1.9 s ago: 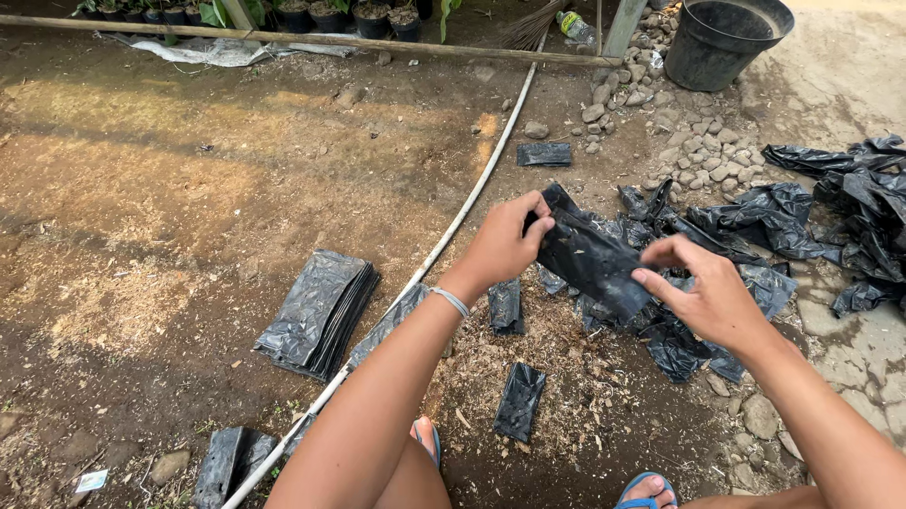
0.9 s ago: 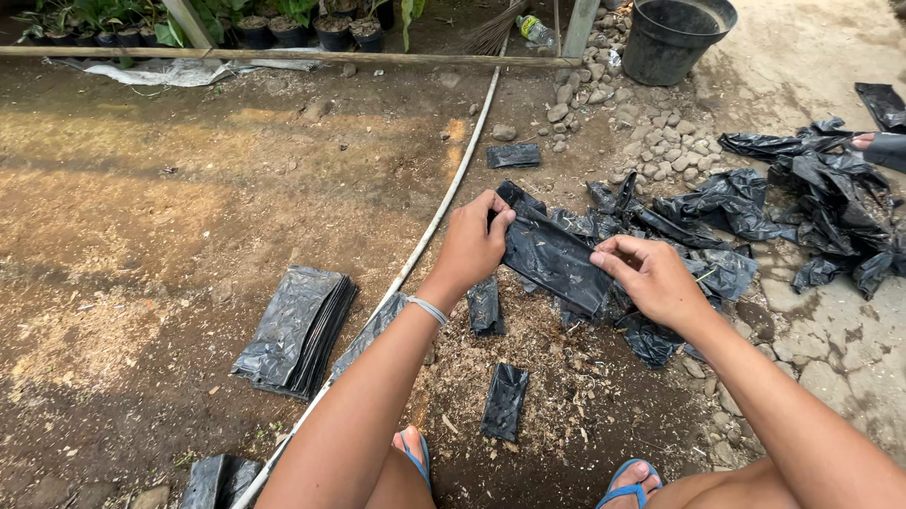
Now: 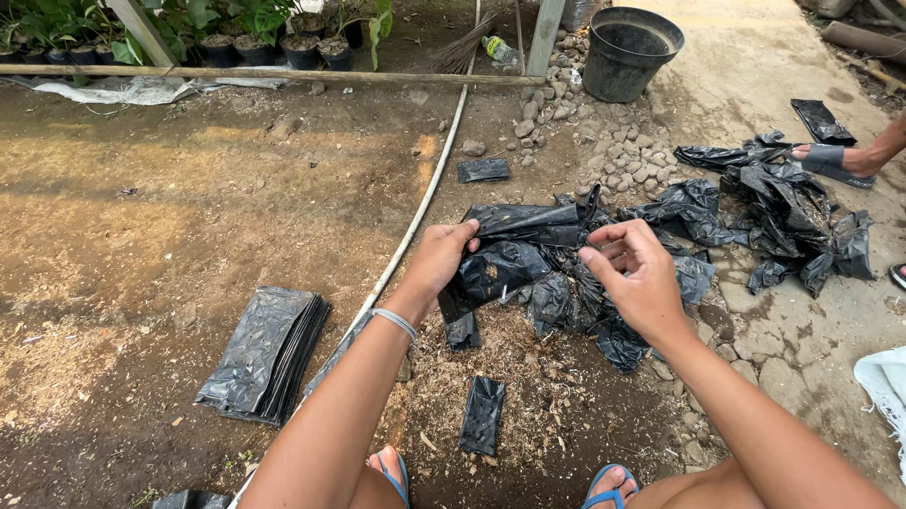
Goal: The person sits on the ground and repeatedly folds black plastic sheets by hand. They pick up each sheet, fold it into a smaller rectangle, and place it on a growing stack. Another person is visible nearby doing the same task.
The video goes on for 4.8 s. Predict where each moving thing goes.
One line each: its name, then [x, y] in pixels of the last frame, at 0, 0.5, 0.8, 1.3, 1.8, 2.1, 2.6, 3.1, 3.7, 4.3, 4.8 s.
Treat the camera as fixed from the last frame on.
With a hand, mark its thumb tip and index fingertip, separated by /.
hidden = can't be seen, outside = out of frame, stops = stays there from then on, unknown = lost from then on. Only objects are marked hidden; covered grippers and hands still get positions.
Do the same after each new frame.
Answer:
small black plastic bag: [524, 225] [524, 228] [519, 242] [541, 284] [544, 309] [525, 288] [516, 296] [523, 287] [510, 295] [488, 402] [492, 411]
small black plastic bag: [488, 277] [488, 279] [493, 288] hidden hidden hidden hidden [459, 291] [434, 247] [380, 243] [384, 248]
left hand: [474, 221]/[470, 253] [475, 223]/[478, 251] [494, 235]/[495, 263] [496, 236]/[474, 255] [532, 261]/[514, 272] [500, 235]/[488, 247] [507, 251]/[483, 264] [507, 239]/[470, 265] [433, 234]/[425, 236] [384, 253]/[374, 255] [389, 259]/[381, 260]
right hand: [586, 255]/[594, 244] [580, 255]/[594, 238] [551, 279]/[553, 241] [568, 284]/[563, 272] [545, 280]/[553, 274] [551, 272]/[570, 282] [546, 293]/[549, 295] [549, 286]/[562, 300] [544, 306]/[551, 315] [505, 417]/[503, 411] [503, 428]/[508, 426]

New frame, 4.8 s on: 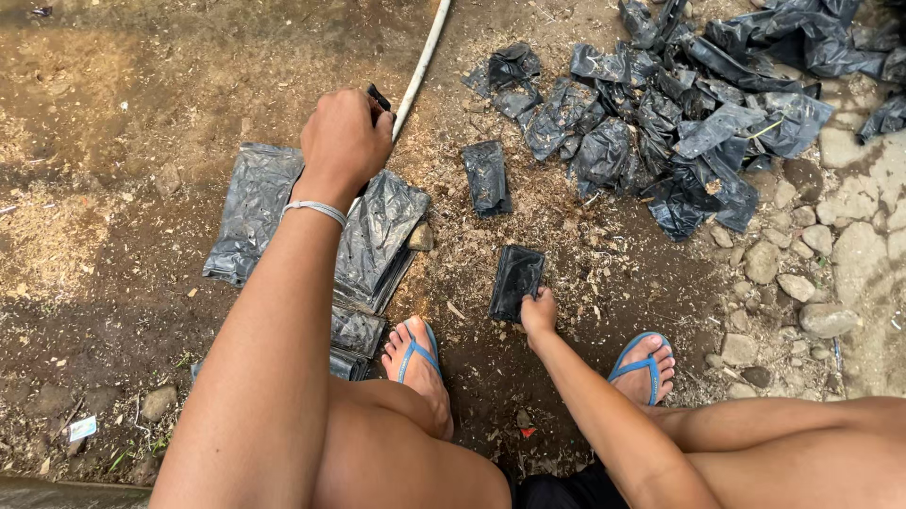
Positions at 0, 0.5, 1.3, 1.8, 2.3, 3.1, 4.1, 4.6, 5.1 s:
small black plastic bag: [517, 283] [514, 280] [512, 303] stops
small black plastic bag: [378, 102] [399, 110] [409, 143] [418, 141] [426, 139] [585, 145] [620, 93] [620, 94] [613, 103]
left hand: [388, 120]/[376, 120] [387, 123]/[394, 120] [397, 110]/[410, 109] [407, 114]/[419, 111] [412, 117]/[425, 116] [564, 116]/outside [533, 76]/[512, 73] [517, 67]/[516, 65] [516, 67]/[518, 69]

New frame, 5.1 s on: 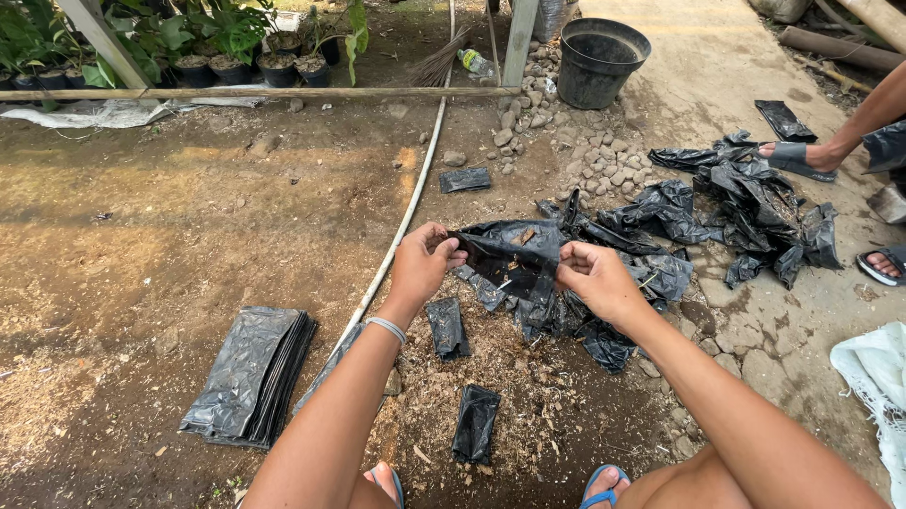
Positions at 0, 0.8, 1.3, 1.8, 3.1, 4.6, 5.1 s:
small black plastic bag: [511, 256] [512, 256] [532, 307] [498, 271] [495, 270] [508, 257] [536, 268]
left hand: [453, 239]/[454, 240] [453, 234]/[452, 236] [500, 260]/[502, 257] [449, 227]/[449, 228] [458, 236]/[455, 240] [440, 247]/[442, 251] [509, 296]/[489, 252]
right hand: [556, 268]/[554, 266] [572, 257]/[568, 244] [532, 277]/[536, 263] [550, 274]/[554, 267] [543, 274]/[549, 257] [544, 267]/[552, 261] [570, 250]/[570, 257]

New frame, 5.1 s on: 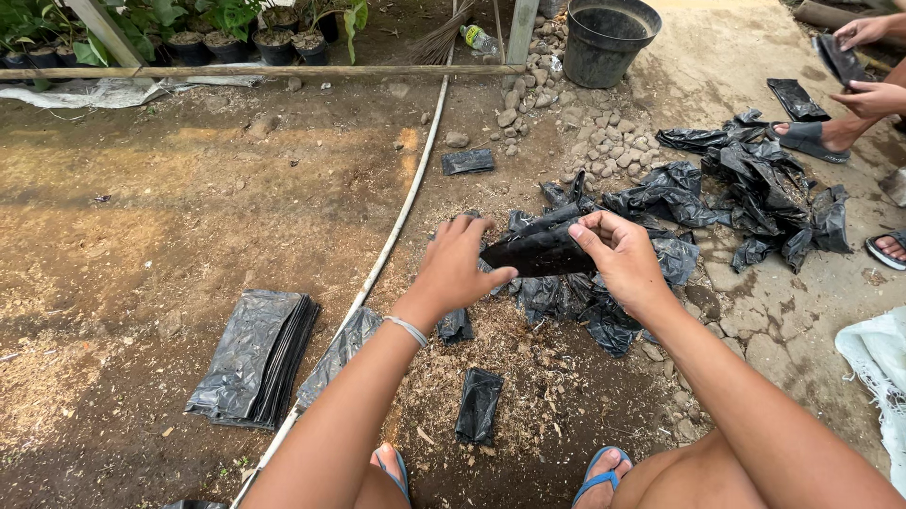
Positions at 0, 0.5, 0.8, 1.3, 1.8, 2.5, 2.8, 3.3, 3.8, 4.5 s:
small black plastic bag: [539, 247] [548, 266] [549, 275] [548, 296] [533, 259] [531, 265] [547, 256] [533, 246] [498, 321] [481, 396]
left hand: [511, 276]/[491, 231] [513, 274]/[515, 258] [512, 284]/[516, 280] [511, 266]/[512, 262] [501, 233]/[490, 239] [528, 250]/[517, 245] [529, 258]/[517, 279] [517, 255]/[518, 263] [480, 333]/[475, 325] [469, 402]/[452, 386]
right hand: [574, 229]/[573, 237] [575, 236]/[583, 236] [572, 236]/[584, 223] [556, 275]/[551, 262] [561, 257]/[557, 262] [546, 241]/[541, 242] [565, 224]/[568, 237] [540, 247]/[540, 246] [509, 332]/[506, 322] [489, 411]/[504, 397]

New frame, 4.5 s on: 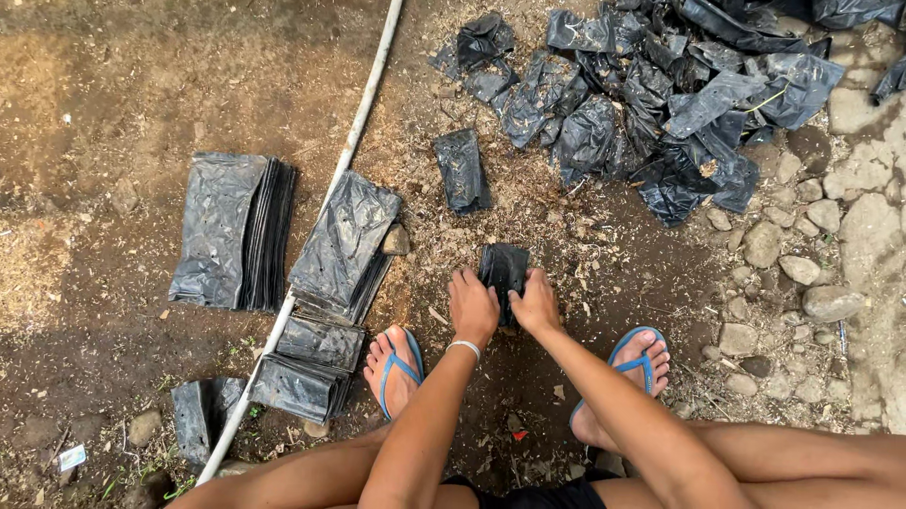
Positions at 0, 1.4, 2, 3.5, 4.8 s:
crumpled black plastic bag: [726, 177] [726, 177] [734, 159] [617, 194] [622, 174]
left hand: [490, 292]/[470, 273] [474, 271]/[458, 262] [447, 276]/[437, 266] [541, 131]/[542, 171] [535, 125]/[538, 89]
right hand: [513, 293]/[531, 276] [533, 258]/[547, 251] [702, 173]/[740, 164] [689, 199]/[678, 207] [681, 174]/[659, 123]

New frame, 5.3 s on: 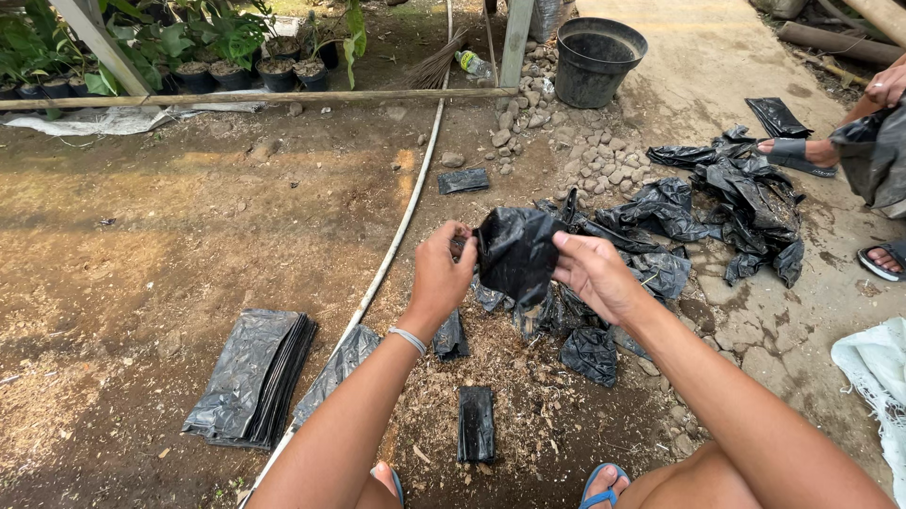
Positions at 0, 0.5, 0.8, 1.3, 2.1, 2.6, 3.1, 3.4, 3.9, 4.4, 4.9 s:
crumpled black plastic bag: [517, 254] [515, 248] [513, 257] [511, 257] [512, 246] [478, 266] [486, 251] [496, 250] [499, 244] [526, 248] [520, 267]
left hand: [471, 240]/[467, 242] [468, 231]/[458, 231] [478, 241]/[472, 237] [473, 248]/[476, 239] [474, 255]/[479, 244] [460, 241]/[450, 236] [439, 234]/[426, 230] [442, 236]/[441, 247] [440, 238]/[446, 244] [473, 242]/[470, 244] [467, 242]/[471, 239]
right hand: [563, 240]/[543, 243] [557, 243]/[553, 248] [549, 257]/[563, 246] [544, 267]/[559, 225] [531, 267]/[543, 219] [528, 284]/[527, 233] [522, 285]/[545, 228] [525, 271]/[528, 261] [546, 248]/[547, 249] [568, 238]/[573, 243] [568, 237]/[568, 239]

